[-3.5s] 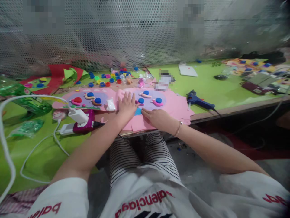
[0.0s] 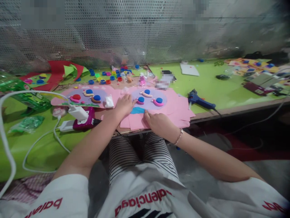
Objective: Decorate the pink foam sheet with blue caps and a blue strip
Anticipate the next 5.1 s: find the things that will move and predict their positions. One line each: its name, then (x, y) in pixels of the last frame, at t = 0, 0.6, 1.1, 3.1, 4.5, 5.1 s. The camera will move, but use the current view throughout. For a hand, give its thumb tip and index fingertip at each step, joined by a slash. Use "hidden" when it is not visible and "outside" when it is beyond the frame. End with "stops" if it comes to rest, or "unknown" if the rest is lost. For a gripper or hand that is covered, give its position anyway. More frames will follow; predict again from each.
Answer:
right hand: (151, 120)/(145, 112) (145, 121)/(136, 112) (150, 121)/(141, 113) (146, 116)/(138, 111) (141, 114)/(134, 108) (145, 116)/(143, 111)

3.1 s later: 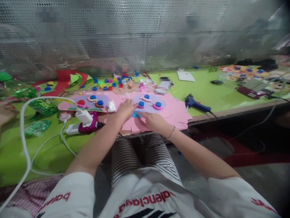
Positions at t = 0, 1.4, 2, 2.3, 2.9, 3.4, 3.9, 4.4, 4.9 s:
blue foam strip: (137, 114) (135, 114) (138, 114) (138, 114) (140, 114) (143, 114) (146, 113) stops
right hand: (146, 118)/(138, 114) (142, 117)/(135, 111) (145, 118)/(143, 114) (150, 119)/(145, 113) (154, 119)/(148, 112) (159, 117)/(150, 109) (160, 116)/(153, 108) (161, 111)/(158, 107) (154, 111)/(153, 109)

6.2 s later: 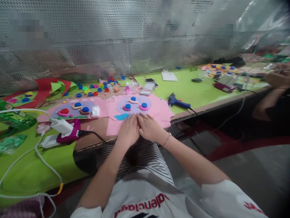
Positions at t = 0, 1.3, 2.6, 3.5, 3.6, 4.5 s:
left hand: (136, 125)/(136, 115) (140, 125)/(138, 116) (136, 125)/(131, 116) (143, 126)/(134, 113) (142, 126)/(134, 113) (129, 126)/(125, 116)
right hand: (140, 127)/(137, 115) (142, 122)/(141, 118) (134, 119)/(126, 111) (140, 121)/(138, 112) (140, 122)/(139, 114) (132, 125)/(125, 117)

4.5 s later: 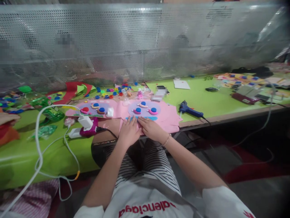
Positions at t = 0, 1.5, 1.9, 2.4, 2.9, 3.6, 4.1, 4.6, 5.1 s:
right hand: (143, 127)/(137, 119) (141, 129)/(140, 120) (140, 128)/(139, 121) (148, 129)/(150, 121) (141, 128)/(141, 119) (146, 126)/(152, 119) (143, 126)/(143, 118) (140, 128)/(139, 121) (140, 128)/(139, 121)

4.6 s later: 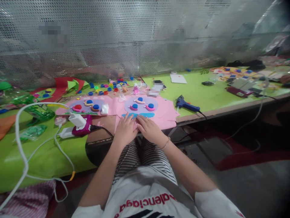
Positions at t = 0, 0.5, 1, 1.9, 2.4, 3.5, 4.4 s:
right hand: (137, 125)/(135, 117) (137, 125)/(135, 118) (137, 125)/(134, 118) (144, 118)/(137, 110) (140, 120)/(138, 116) (142, 119)/(138, 115) (139, 121)/(136, 116)

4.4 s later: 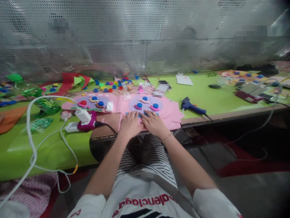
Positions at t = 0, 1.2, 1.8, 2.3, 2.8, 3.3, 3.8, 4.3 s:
left hand: (141, 122)/(139, 113) (144, 123)/(139, 113) (146, 124)/(145, 115) stops
right hand: (143, 120)/(141, 115) (155, 119)/(150, 116) (153, 123)/(148, 116) (151, 124)/(149, 117) (156, 124)/(154, 117) (151, 124)/(149, 117) (155, 122)/(154, 116) (160, 119)/(160, 114)

